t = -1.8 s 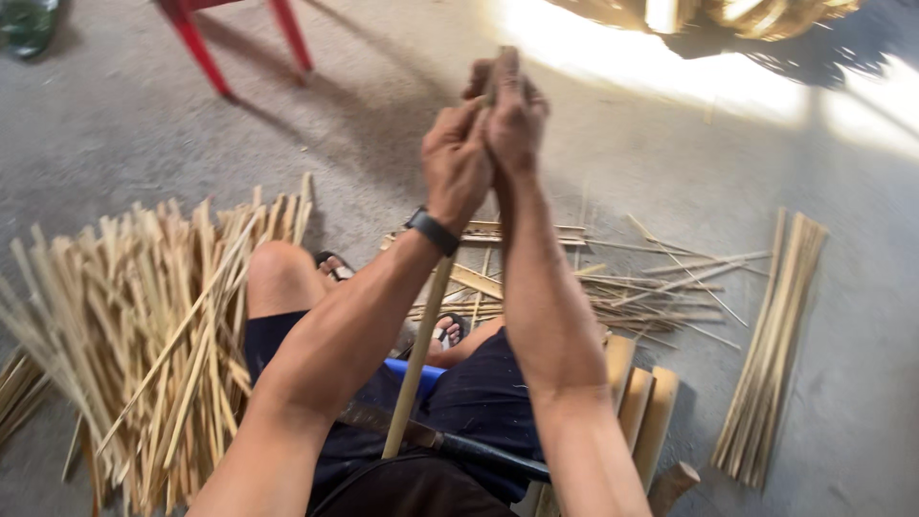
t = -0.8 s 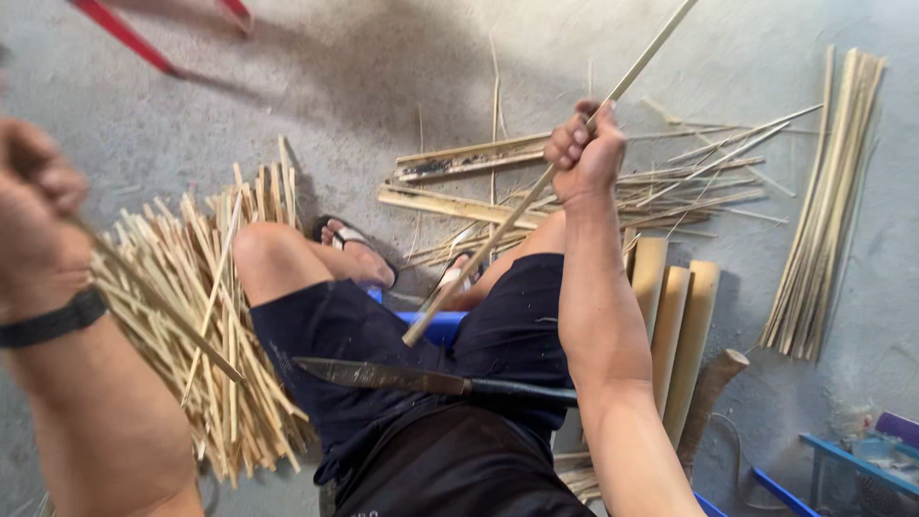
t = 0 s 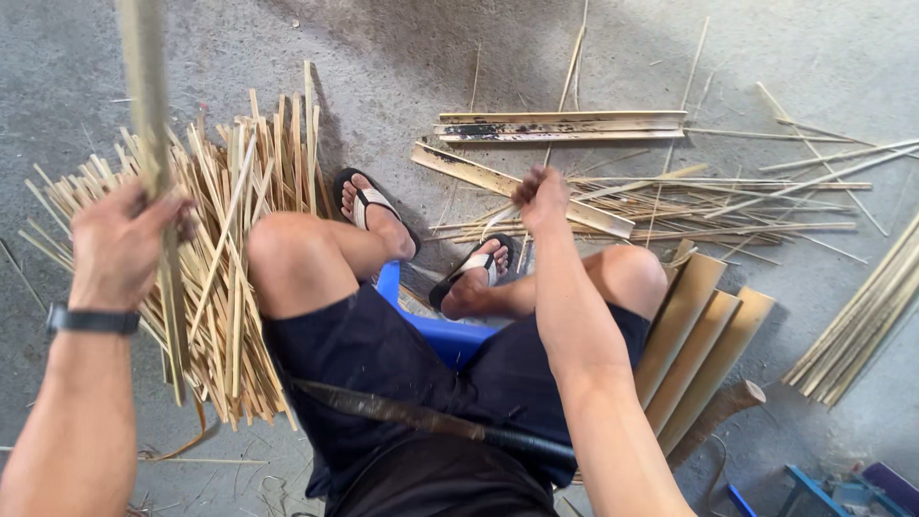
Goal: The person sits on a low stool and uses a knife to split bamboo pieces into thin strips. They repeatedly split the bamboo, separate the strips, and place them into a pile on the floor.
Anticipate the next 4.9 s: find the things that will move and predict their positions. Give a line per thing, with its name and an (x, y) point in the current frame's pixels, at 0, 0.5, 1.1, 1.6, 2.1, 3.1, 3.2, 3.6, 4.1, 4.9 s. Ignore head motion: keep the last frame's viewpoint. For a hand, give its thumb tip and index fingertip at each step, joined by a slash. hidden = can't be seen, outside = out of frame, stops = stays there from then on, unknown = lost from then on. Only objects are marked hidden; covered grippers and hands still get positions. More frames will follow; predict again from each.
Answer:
wide pale bamboo slat: (514, 188) (508, 174) (520, 174) (666, 132) outside (375, 419) (292, 405) outside (487, 451) outside
left hand: (180, 199)/(181, 185) (185, 296)/(137, 278) (171, 289)/(155, 274) (461, 446)/(451, 431) (471, 356)/(436, 274) (376, 228)/(395, 222) (356, 217)/(373, 211) (533, 308)/(531, 287) (539, 17)/outside (578, 103)/(597, 84)
right hand: (545, 161)/(533, 166) (521, 186)/(510, 199) (532, 192)/(532, 191) (598, 122)/(604, 124) (467, 252)/(470, 239) (868, 266)/(823, 273) (870, 261)/(820, 242) (821, 57)/(707, 58) (581, 22)/(498, 36) (646, 122)/(603, 79)

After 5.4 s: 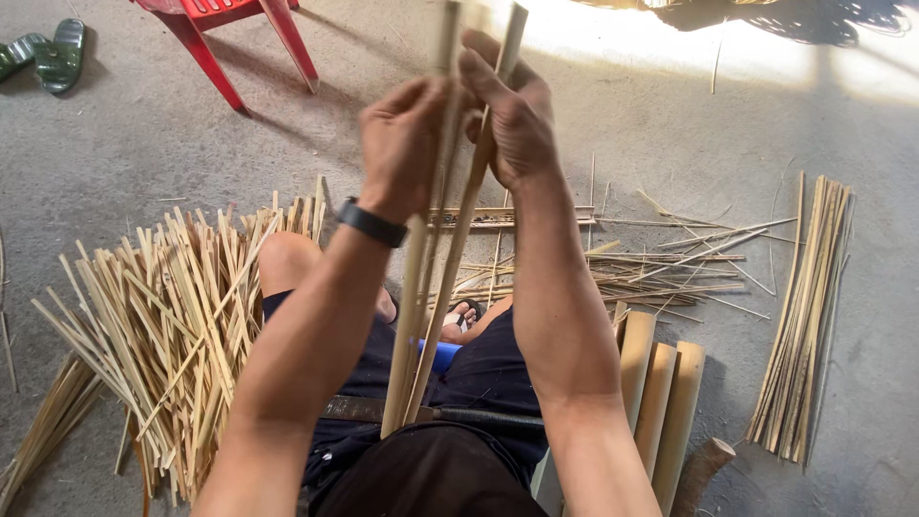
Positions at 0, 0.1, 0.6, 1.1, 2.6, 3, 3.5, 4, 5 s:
wide pale bamboo slat: (438, 230) (445, 222) (483, 233) (411, 201) (383, 229) (332, 223) (280, 228) hidden hidden
black-stained bamboo strip: (495, 224) (495, 224) (495, 224) (495, 224) (495, 224) (495, 224) (495, 224) (495, 224) (464, 144)
wide black-stained bamboo slat: (495, 214) (495, 214) (495, 214) (495, 214) (495, 214) (495, 214) (495, 214) (495, 214) (483, 180)
left hand: (427, 85)/(437, 79) (455, 92)/(462, 83) (367, 66)/(370, 73) (430, 37)/(429, 37) (383, 232)/(392, 216) (337, 194)/(346, 188) (288, 190)/(292, 180) (187, 348)/(146, 338) (244, 296)/(235, 277)
right hand: (472, 65)/(472, 68) (460, 56)/(465, 67) (528, 80)/(533, 98) (433, 77)/(414, 82) (389, 303)/(386, 292) (425, 250)/(419, 246) (350, 267)/(343, 261) (456, 286)/(452, 291) (466, 273)/(471, 274)

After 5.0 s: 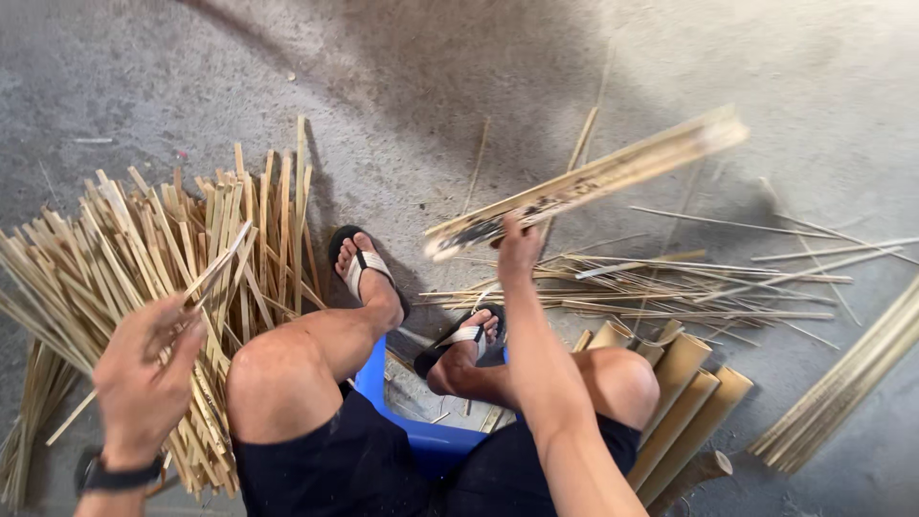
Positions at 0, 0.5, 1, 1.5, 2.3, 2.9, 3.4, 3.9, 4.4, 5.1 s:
black-stained bamboo strip: (582, 190) (474, 253) (471, 457) (424, 396) (373, 361) (464, 433) (44, 288) hidden hidden hidden
wide black-stained bamboo slat: (582, 180) (481, 204) (502, 370) (470, 456) (465, 446) (465, 446) (445, 409) (494, 395) (499, 381) (423, 323)
left hand: (205, 327)/(186, 298) (504, 264)/(495, 195) (482, 344)/(483, 315) (445, 297)/(454, 291) (394, 248)/(387, 251) (478, 318)/(480, 312) (78, 212)/(62, 198) (448, 469)/(470, 431) (502, 388)/(497, 373) (438, 317)/(430, 309)
right hand: (508, 217)/(514, 215) (443, 291)/(476, 261) (483, 361)/(499, 348) (516, 516)/(494, 454) (567, 275)/(583, 288) (473, 357)/(490, 332) (481, 449)/(455, 434) (497, 374)/(485, 374) (498, 351)/(506, 348) (591, 322)/(590, 320)

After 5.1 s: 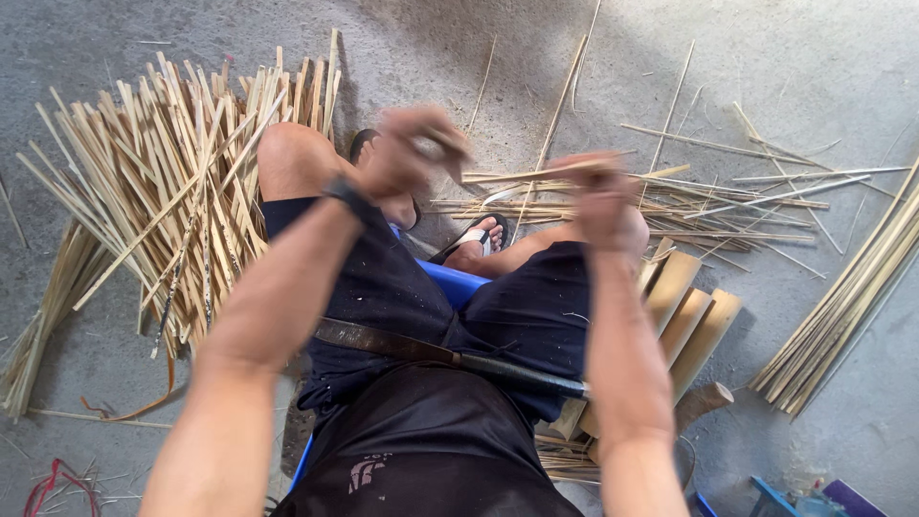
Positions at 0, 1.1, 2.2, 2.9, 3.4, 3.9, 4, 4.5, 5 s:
wide black-stained bamboo slat: (438, 151) (658, 77) (432, 106) (591, 152) (559, 201) (523, 145) (491, 140) (685, 136) (595, 33)
narrow black-stained bamboo slat: (553, 174) (483, 231) stops
left hand: (449, 158)/(444, 145) outside outside outside unknown
right hand: (578, 177)/(577, 177) outside outside outside outside (515, 121)/(509, 117) (473, 159)/(461, 151) (696, 84)/(673, 98) (579, 32)/(551, 28)

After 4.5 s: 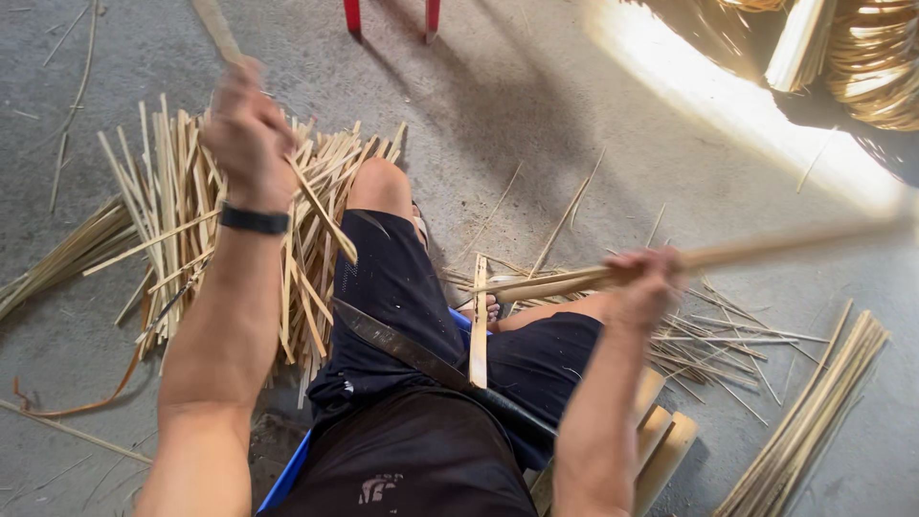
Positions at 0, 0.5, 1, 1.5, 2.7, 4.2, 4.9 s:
wide black-stained bamboo slat: (675, 263) (629, 188) (608, 170) (506, 176) (526, 188) (573, 243) (287, 116)
left hand: (254, 74)/(276, 85) (481, 121)/(495, 110) (458, 185)/(469, 187) (444, 246)/(452, 242) (632, 7)/outside (375, 181)/(389, 169) (250, 211)/(224, 175)
right hand: (673, 245)/(657, 249) (611, 187)/(593, 180) (584, 176)/(562, 166) (481, 196)/(474, 217) (606, 146)/(575, 143) (605, 234)/(579, 227) (472, 337)/(447, 314)

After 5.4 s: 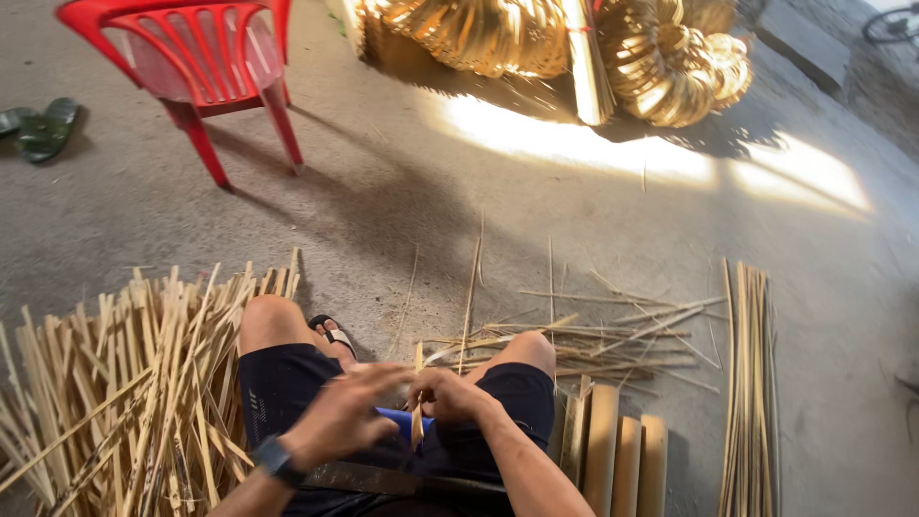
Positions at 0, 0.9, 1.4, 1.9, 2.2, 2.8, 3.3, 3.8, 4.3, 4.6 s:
narrow black-stained bamboo slat: (418, 395) (441, 320) (450, 320) (461, 334) (456, 350) (472, 331) (282, 335) (138, 377) hidden hidden
left hand: (391, 415)/(409, 373) (430, 311)/(432, 309) (447, 326)/(448, 317) (390, 286)/(388, 288) (391, 305)/(385, 303) (453, 367)/(449, 306) (281, 344)/(292, 337) (149, 406)/(94, 399) (327, 368)/(329, 339) (457, 512)/(467, 488)
right hand: (426, 415)/(416, 408) (448, 325)/(451, 327) (447, 333)/(443, 328) (476, 320)/(478, 319) (481, 338)/(483, 336) (463, 326)/(457, 325) (469, 319)/(448, 319) (497, 348)/(485, 349) (632, 417)/(620, 415) (581, 496)/(577, 501)

